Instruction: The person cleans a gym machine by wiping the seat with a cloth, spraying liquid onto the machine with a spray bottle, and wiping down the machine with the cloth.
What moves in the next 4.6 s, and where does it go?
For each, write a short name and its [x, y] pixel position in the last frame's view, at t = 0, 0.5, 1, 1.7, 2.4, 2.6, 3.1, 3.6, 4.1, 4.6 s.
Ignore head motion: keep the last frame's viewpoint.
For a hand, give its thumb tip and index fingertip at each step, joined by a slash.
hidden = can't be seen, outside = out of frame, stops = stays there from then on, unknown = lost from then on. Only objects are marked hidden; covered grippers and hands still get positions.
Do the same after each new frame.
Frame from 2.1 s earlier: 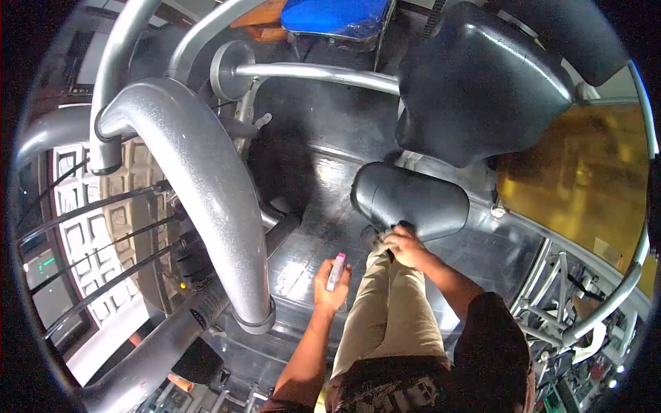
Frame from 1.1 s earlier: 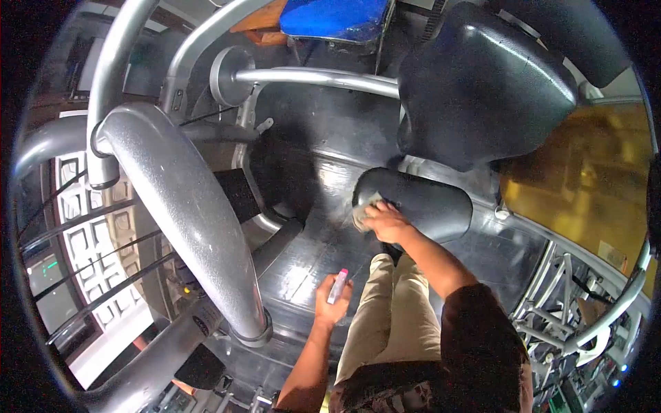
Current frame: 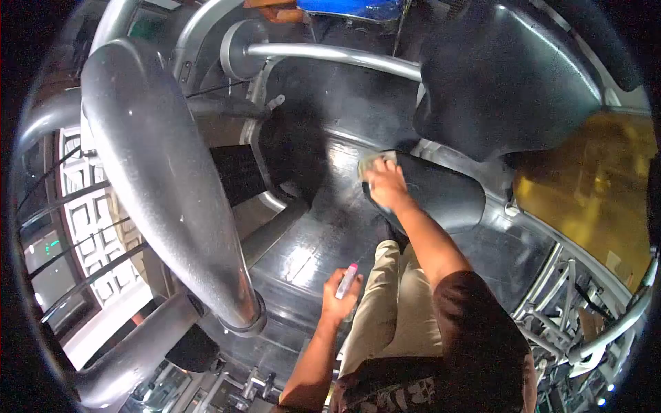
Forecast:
beige cloth: [374, 163] [380, 170] [420, 229] [495, 359] outside outside outside [559, 412] [577, 402] hidden
clear spray bottle with pink nozzle: [347, 283] [356, 281] [377, 299] outside outside outside outside hidden hidden hidden
left hand: [357, 276]/[353, 278] [368, 275]/[363, 276] [388, 291]/[384, 293] outside outside outside outside unknown
right hand: [373, 184]/[367, 176] [389, 187]/[383, 179] [426, 247]/[417, 236] [498, 366]/[501, 354] outside outside outside outside/[570, 402] [580, 404]/[588, 389] unknown

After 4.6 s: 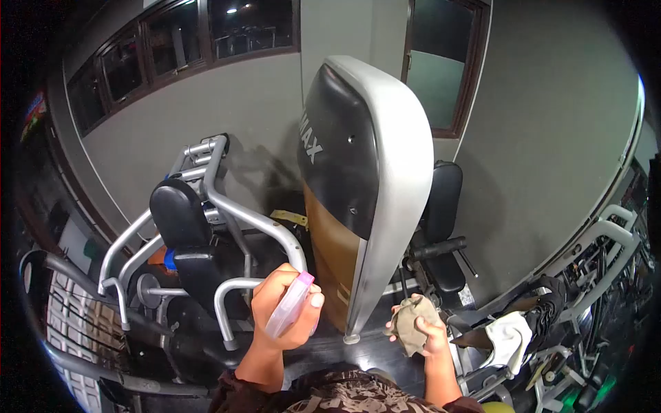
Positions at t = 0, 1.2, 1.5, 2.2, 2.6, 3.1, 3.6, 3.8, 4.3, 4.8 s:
beige cloth: [412, 323] [389, 193] [370, 216] [363, 227] [376, 211] [373, 145] [350, 212] [368, 159] [359, 167] [353, 225]
clear spray bottle with pink nozzle: [292, 308] [325, 351] [299, 370] [279, 390] [284, 386] [285, 385] [279, 380] [286, 371] [280, 368] [274, 372]
left hand: [321, 294]/[309, 286] [338, 338]/[330, 335] [313, 360]/[307, 355] [288, 390]/[281, 371] [296, 381]/[291, 371] [296, 377]/[291, 370] [291, 372]/[288, 366] [295, 361]/[293, 357] [286, 359]/[281, 351] [278, 362]/[275, 357]
right hand: [421, 320]/[413, 295] [377, 228]/[376, 207] [362, 253]/[358, 238] [362, 257]/[357, 246] [369, 241]/[366, 222] [383, 173]/[365, 147] [358, 242]/[343, 220] [373, 187]/[361, 165] [377, 187]/[367, 163] [364, 251]/[351, 237]

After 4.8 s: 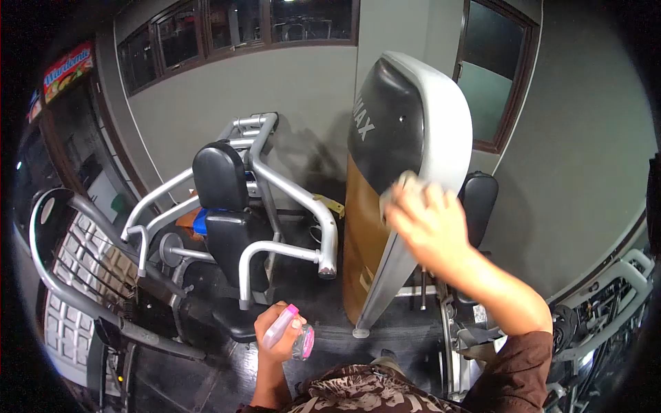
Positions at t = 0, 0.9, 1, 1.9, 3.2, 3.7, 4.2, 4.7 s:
beige cloth: [399, 193] [424, 140] [416, 187] [390, 174] [363, 174] [376, 178] [388, 167] [409, 133]
clear spray bottle with pink nozzle: [289, 330] [296, 326] [288, 328] [291, 327] [274, 331] [283, 335] [287, 336] [299, 333]
left hand: [297, 320]/[294, 316] [309, 317]/[306, 314] [297, 317]/[295, 315] [303, 315]/[300, 314] [282, 319]/[283, 320] [291, 323]/[291, 323] [298, 324]/[296, 325] [311, 321]/[309, 322]
right hand: [404, 220]/[395, 203] [427, 171]/[420, 161] [420, 222]/[412, 211] [385, 207]/[384, 194] [354, 201]/[355, 192] [360, 205]/[364, 196] [370, 197]/[372, 183] [393, 172]/[398, 157]

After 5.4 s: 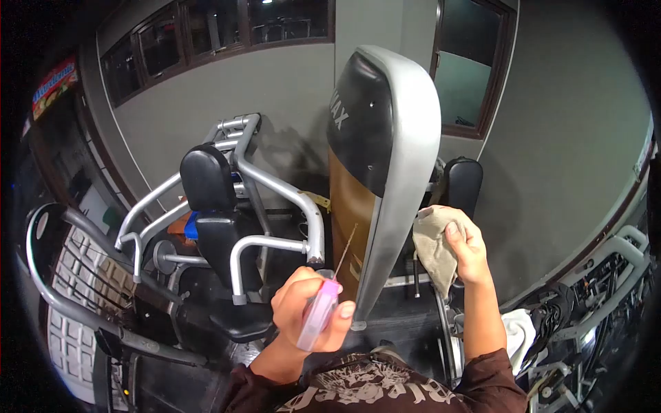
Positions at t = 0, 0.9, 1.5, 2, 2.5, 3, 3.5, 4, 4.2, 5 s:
beige cloth: [435, 246] [419, 93] [420, 121] [401, 81] [412, 84] [413, 138] [394, 63] [406, 147] [418, 109] [433, 169]
clear spray bottle with pink nozzle: [320, 313] [312, 303] [295, 290] [314, 285] [288, 296] [285, 303] [289, 304] [277, 315] [278, 315] [299, 304]
left hand: [355, 299]/[332, 284] [333, 288]/[326, 283] [305, 276]/[302, 271] [327, 272]/[324, 268] [297, 281]/[296, 275] [291, 288]/[291, 285] [294, 289]/[294, 284] [280, 298]/[280, 294] [281, 297]/[280, 292] [307, 289]/[306, 285]
right hand: [446, 224]/[431, 213] [424, 100]/[420, 83] [428, 129]/[421, 109] [412, 98]/[401, 80] [411, 89]/[413, 76] [425, 154]/[410, 132] [394, 65]/[395, 57] [420, 163]/[407, 146] [419, 114]/[420, 101] [434, 162]/[437, 147]

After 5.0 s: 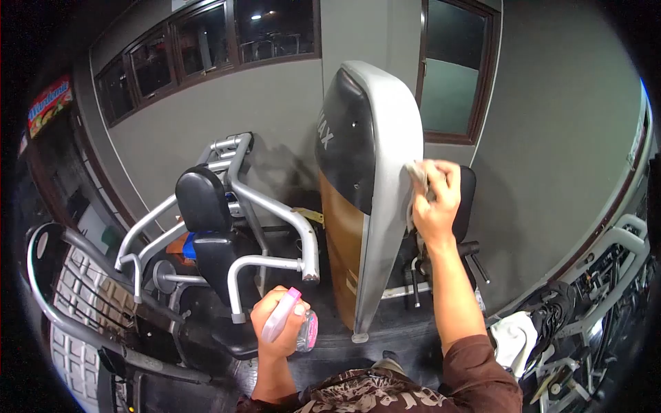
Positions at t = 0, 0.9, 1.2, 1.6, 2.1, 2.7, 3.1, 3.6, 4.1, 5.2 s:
beige cloth: [416, 184] [411, 155] [402, 101] [397, 182] [388, 129] [375, 146] [372, 227] [378, 223] [382, 174] [386, 140]
clear spray bottle with pink nozzle: [292, 321] [288, 316] [281, 319] [272, 321] [281, 318] [279, 321] [264, 326] [269, 326] [275, 325] [296, 313]
left hand: [299, 306]/[298, 303] [292, 300]/[292, 296] [281, 304]/[282, 300] [271, 304]/[273, 300] [281, 303]/[283, 298] [278, 306]/[279, 301] [262, 308]/[265, 309] [267, 308]/[270, 308] [277, 309]/[278, 307] [303, 295]/[304, 296]
right hand: [417, 177]/[419, 162] [412, 155]/[410, 138] [404, 105]/[402, 91] [408, 192]/[393, 172] [399, 146]/[383, 125] [390, 162]/[377, 140] [377, 240]/[365, 224] [380, 237]/[366, 221] [388, 194]/[373, 175] [396, 156]/[383, 133]

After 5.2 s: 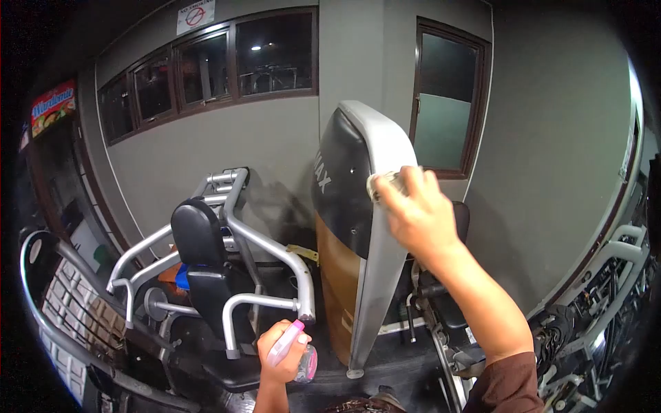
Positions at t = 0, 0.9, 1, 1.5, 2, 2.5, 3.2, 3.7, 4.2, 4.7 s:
beige cloth: [384, 187] [387, 273] [383, 277] [426, 171] [408, 264] [416, 215] [419, 227] [428, 166] [444, 187] [427, 238]
clear spray bottle with pink nozzle: [294, 352] [302, 356] [316, 357] [379, 348] [392, 347] [402, 344] [398, 347] [405, 343] [403, 339] [399, 342]
left hand: [302, 336]/[303, 336] [308, 337]/[306, 339] [324, 340]/[318, 340] [392, 332]/[377, 332] [393, 331]/[387, 332] [403, 327]/[392, 330] [395, 332]/[386, 334] [402, 329]/[393, 333] [402, 326]/[391, 328] [396, 327]/[388, 330]
right hand: [394, 202]/[381, 180] [388, 294]/[378, 283] [395, 290]/[378, 282] [430, 184]/[423, 160] [396, 283]/[391, 271] [422, 229]/[413, 214] [420, 242]/[418, 217] [422, 175]/[428, 146] [435, 196]/[446, 172] [419, 246]/[425, 225]

